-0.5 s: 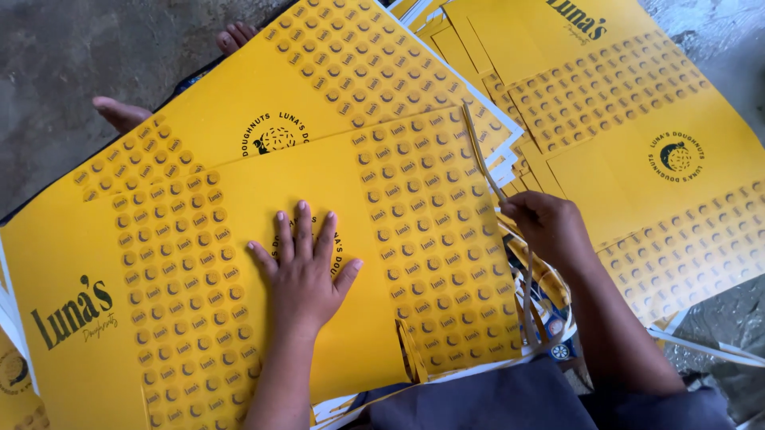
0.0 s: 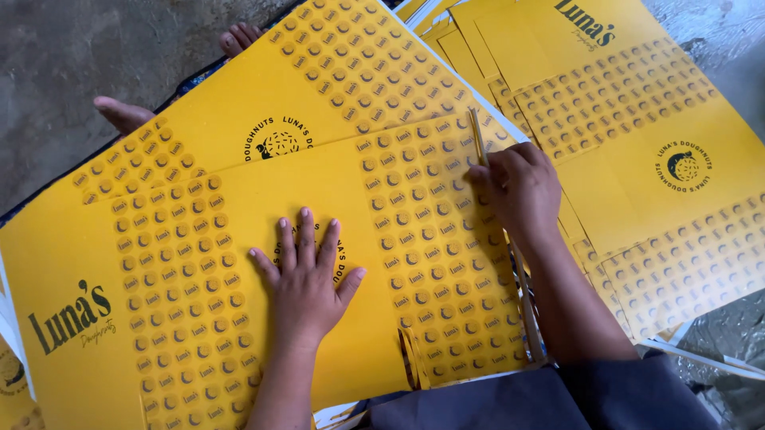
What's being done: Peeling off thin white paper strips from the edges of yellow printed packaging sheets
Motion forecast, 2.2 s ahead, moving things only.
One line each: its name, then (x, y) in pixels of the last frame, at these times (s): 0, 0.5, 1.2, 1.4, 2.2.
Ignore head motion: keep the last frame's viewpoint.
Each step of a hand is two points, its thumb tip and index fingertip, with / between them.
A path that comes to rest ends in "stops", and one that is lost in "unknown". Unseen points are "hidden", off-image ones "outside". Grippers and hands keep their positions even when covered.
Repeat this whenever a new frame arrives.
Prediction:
yellow printed packaging sheet: (273, 287) (271, 288) (279, 268) (309, 207) (628, 142)
thin white paper strip: (482, 153) (521, 147) (528, 149) hidden hidden
left hand: (362, 270)/(335, 224) (360, 269)/(333, 223) (420, 319)/(406, 271) (456, 369)/(467, 332) (460, 367)/(459, 314)
right hand: (473, 166)/(491, 161) (517, 152)/(523, 150) (515, 242)/(517, 252) (572, 215)/(575, 228) (699, 305)/(697, 305)

